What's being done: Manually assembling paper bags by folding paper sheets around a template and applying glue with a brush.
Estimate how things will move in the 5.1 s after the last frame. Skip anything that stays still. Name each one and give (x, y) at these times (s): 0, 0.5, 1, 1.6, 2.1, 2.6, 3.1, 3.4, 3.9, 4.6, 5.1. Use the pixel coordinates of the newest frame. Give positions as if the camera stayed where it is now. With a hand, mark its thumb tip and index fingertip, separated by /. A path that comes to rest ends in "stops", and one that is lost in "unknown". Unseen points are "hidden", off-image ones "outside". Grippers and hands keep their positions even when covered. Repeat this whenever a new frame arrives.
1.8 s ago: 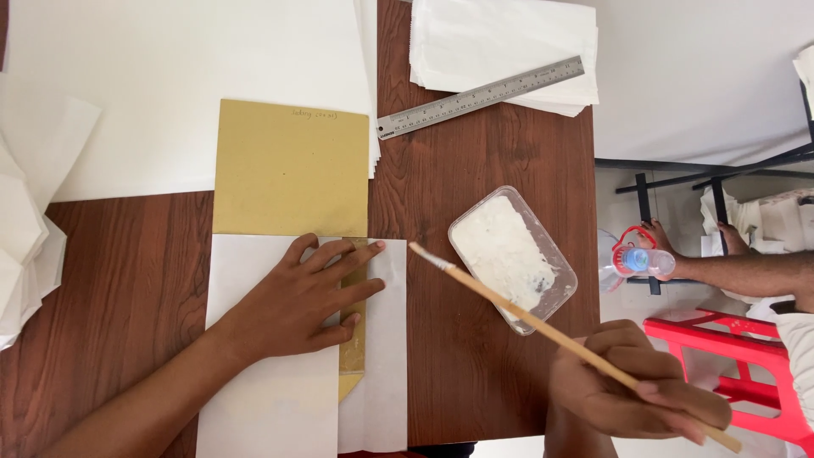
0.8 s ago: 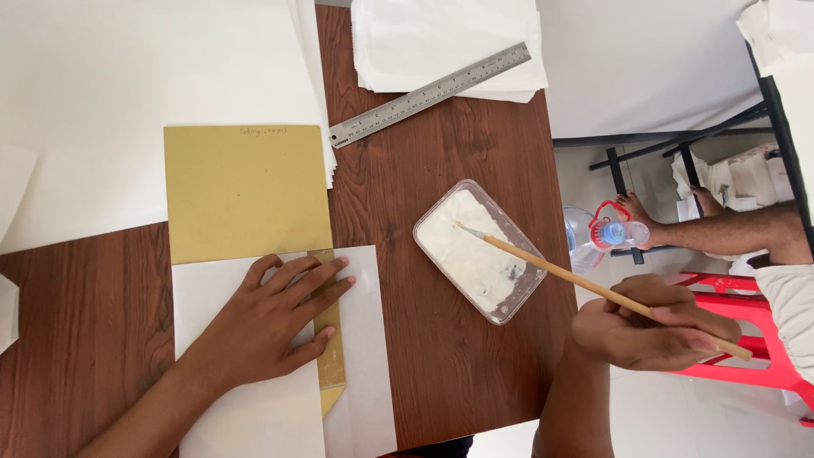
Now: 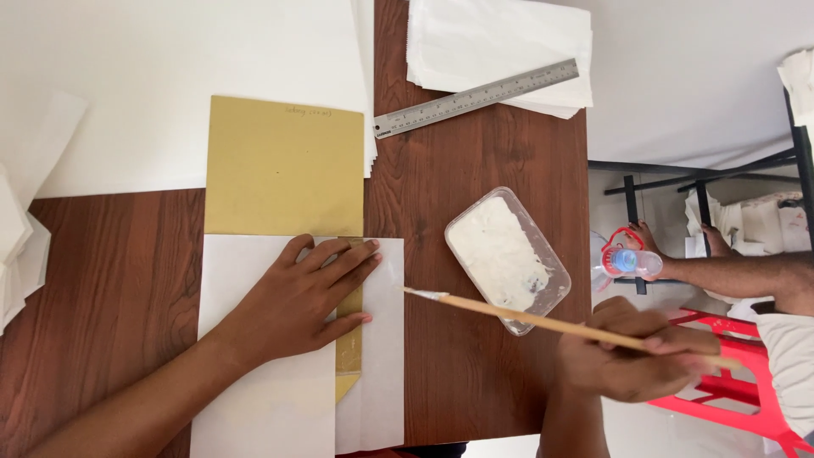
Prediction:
wooden glue brush: (572, 328) (560, 356) (556, 366) (567, 368) (543, 360) (544, 374) (547, 368) (548, 334) (564, 380) (663, 342) (666, 330)
folded white paper sheet: (300, 349) (303, 347) (303, 344) (302, 346) (303, 345) (302, 346) (302, 347) (304, 345) (306, 340) (323, 307) (310, 345)
right hand: (689, 335)/(677, 360) (677, 397)/(635, 375) (677, 406)/(630, 382) (688, 407)/(641, 383) (649, 400)/(607, 376) (658, 398)/(613, 380) (653, 378)/(614, 372) (656, 354)/(612, 347) (690, 418)/(635, 393) (750, 402)/(703, 379) (812, 404)/(734, 374)

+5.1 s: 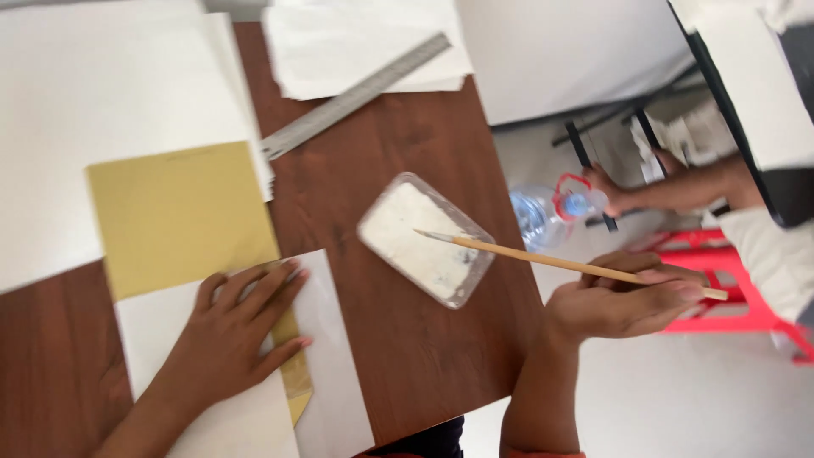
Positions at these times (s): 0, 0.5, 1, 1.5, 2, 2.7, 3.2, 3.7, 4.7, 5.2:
wooden glue brush: (570, 265) (443, 412) (441, 419) (422, 408) (428, 444) (515, 294) (507, 300) (429, 392) (453, 376) (461, 384)
right hand: (695, 297)/(638, 288) (536, 433)/(517, 454) outside/(503, 442) outside/(479, 438) outside (603, 344)/(577, 323) (619, 346)/(580, 325) (479, 399)/(488, 445) (558, 405)/(534, 418) (532, 379)/(532, 408)

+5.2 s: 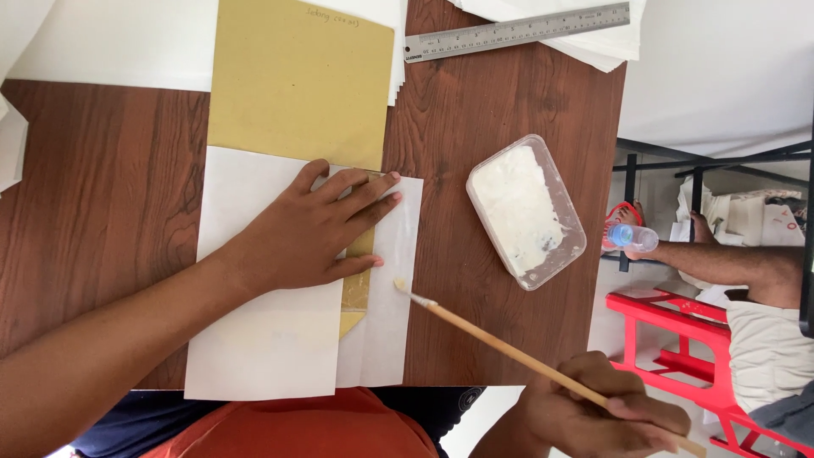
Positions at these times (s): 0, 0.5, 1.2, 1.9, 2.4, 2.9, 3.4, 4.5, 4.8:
wooden glue brush: (549, 371) (573, 314) (561, 383) (547, 353) (562, 395) (630, 404) (632, 346) (559, 419) (559, 430)
folded white paper sheet: (305, 275) (310, 280) (311, 278) (310, 278) (307, 279) (312, 286) (331, 283) (312, 283) (309, 285)
left hand: (382, 260)/(393, 197) (387, 267)/(398, 201) (386, 269)/(398, 199) (384, 270)/(395, 203) (382, 269)/(395, 201) (388, 268)/(407, 202) (386, 266)/(413, 202) (389, 265)/(399, 200) (388, 267)/(398, 202)
right hand: (633, 395)/(638, 425) (698, 299)/(643, 307) (661, 429)/(627, 404) (653, 455)/(613, 394) outside/(632, 442) outside (722, 437)/(673, 394) outside outside

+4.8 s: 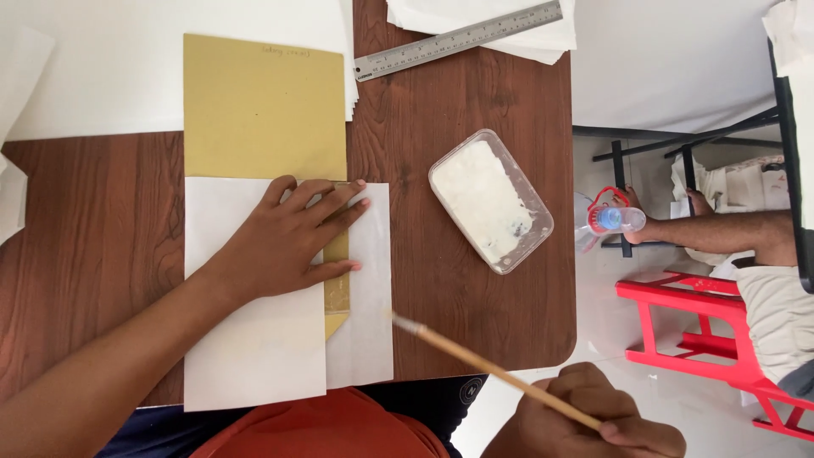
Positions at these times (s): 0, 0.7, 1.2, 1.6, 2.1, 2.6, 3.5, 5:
wooden glue brush: (528, 389) (514, 377) (607, 319) (560, 271) (562, 261) (557, 302) (516, 401) (555, 254)
right hand: (652, 443)/(605, 425) (620, 432)/(571, 397) (701, 415)/(666, 373) (646, 329)/(615, 309) (667, 312)/(625, 295) (689, 361)/(637, 333) (629, 450)/(584, 421) (645, 317)/(613, 293)

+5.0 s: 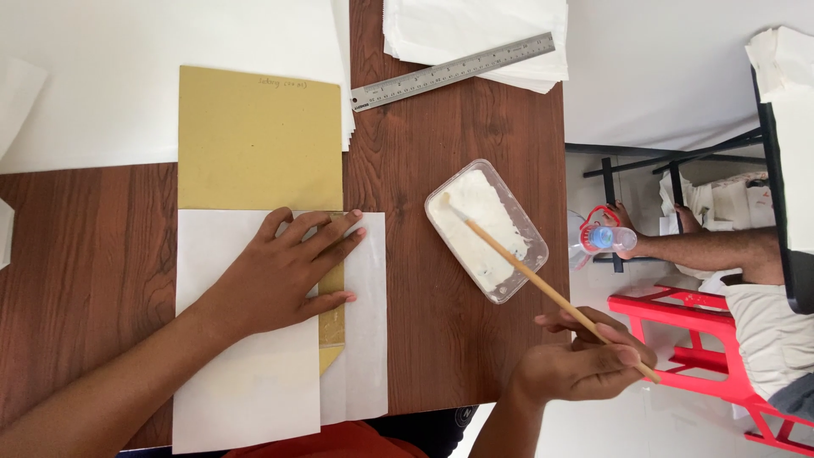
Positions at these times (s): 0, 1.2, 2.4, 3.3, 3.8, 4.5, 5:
wooden glue brush: (549, 291) outside (521, 457) (513, 417) (528, 423) (530, 386) (513, 440)
right hand: (640, 360)/(608, 332) outside outside (622, 448)/(582, 425) outside/(607, 443) (647, 434)/(603, 410) (625, 435)/(586, 436)

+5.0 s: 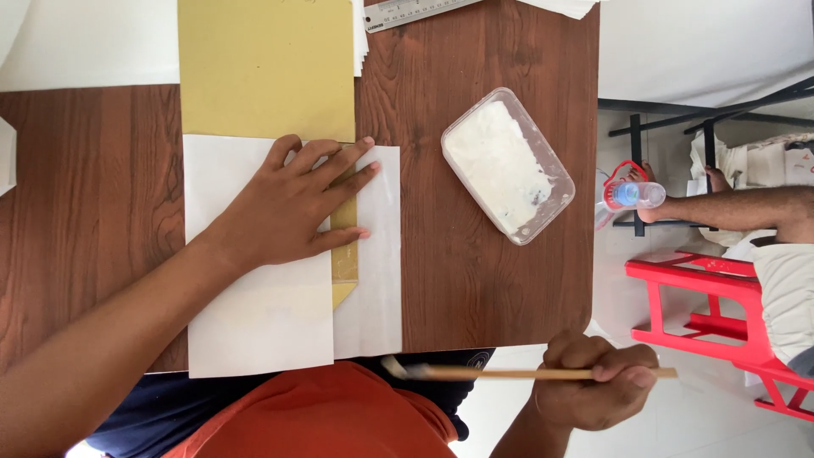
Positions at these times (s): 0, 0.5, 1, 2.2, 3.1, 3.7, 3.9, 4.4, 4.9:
wooden glue brush: (529, 373) (569, 212) (524, 178) stops
folded white paper sheet: (294, 252) (291, 259) (286, 268) (300, 267) (274, 254) (277, 248) (278, 247) (275, 250) (274, 259)
left hand: (368, 230)/(372, 166) (364, 232)/(377, 159) (345, 203)/(356, 155) (302, 234)/(306, 199) (301, 247)/(306, 183) (298, 245)/(306, 183) (300, 243)/(304, 172) (299, 241)/(311, 164) (301, 257)/(323, 172)
right hand: (649, 372)/(604, 375) (664, 259)/(645, 254) (597, 230)/(566, 228) (381, 257)/(401, 233) (345, 214)/(336, 165) (339, 210)/(334, 159) (340, 209)/(332, 158) (337, 208)/(323, 162) (332, 315)/(347, 267)

